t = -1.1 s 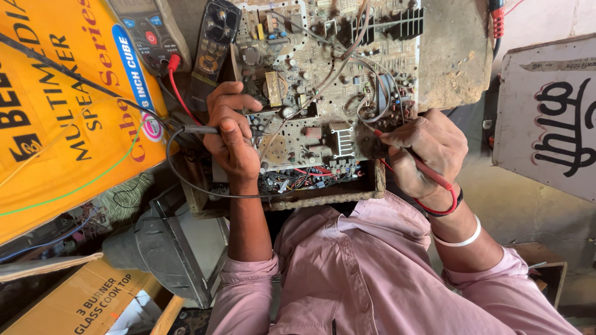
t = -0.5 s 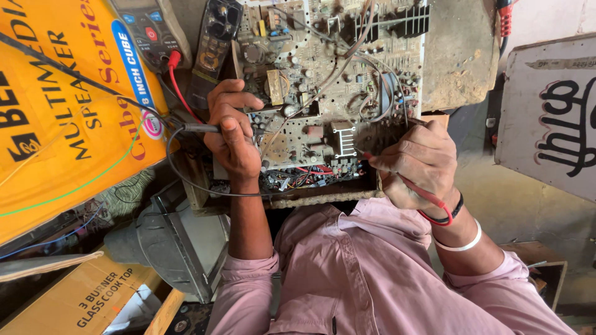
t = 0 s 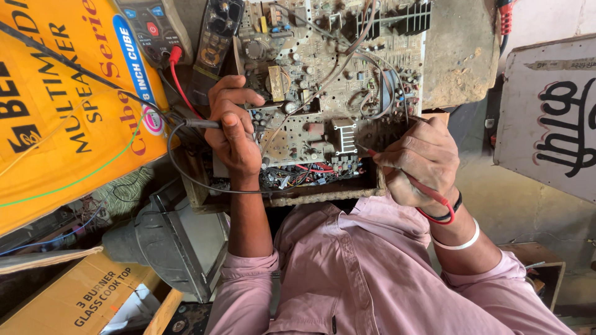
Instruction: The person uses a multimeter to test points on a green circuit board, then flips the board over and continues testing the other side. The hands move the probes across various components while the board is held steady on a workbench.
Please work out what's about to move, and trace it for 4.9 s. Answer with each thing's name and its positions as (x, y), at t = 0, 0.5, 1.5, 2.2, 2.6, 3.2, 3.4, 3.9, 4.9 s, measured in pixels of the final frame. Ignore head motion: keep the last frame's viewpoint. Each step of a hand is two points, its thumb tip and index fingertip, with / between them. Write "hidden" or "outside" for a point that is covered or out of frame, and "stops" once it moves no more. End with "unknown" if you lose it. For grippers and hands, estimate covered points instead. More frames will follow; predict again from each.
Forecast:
red multimeter probe: (408, 178) (423, 175) (424, 185) (424, 177) (426, 176) (420, 181) (422, 182) (419, 182) (426, 179)
right hand: (389, 159)/(381, 159) (399, 164)/(393, 157) (406, 169)/(402, 160) (408, 163)/(403, 155) (411, 163)/(406, 157) (404, 170)/(401, 162) (407, 167)/(404, 161) (402, 169)/(399, 160) (412, 167)/(405, 158)

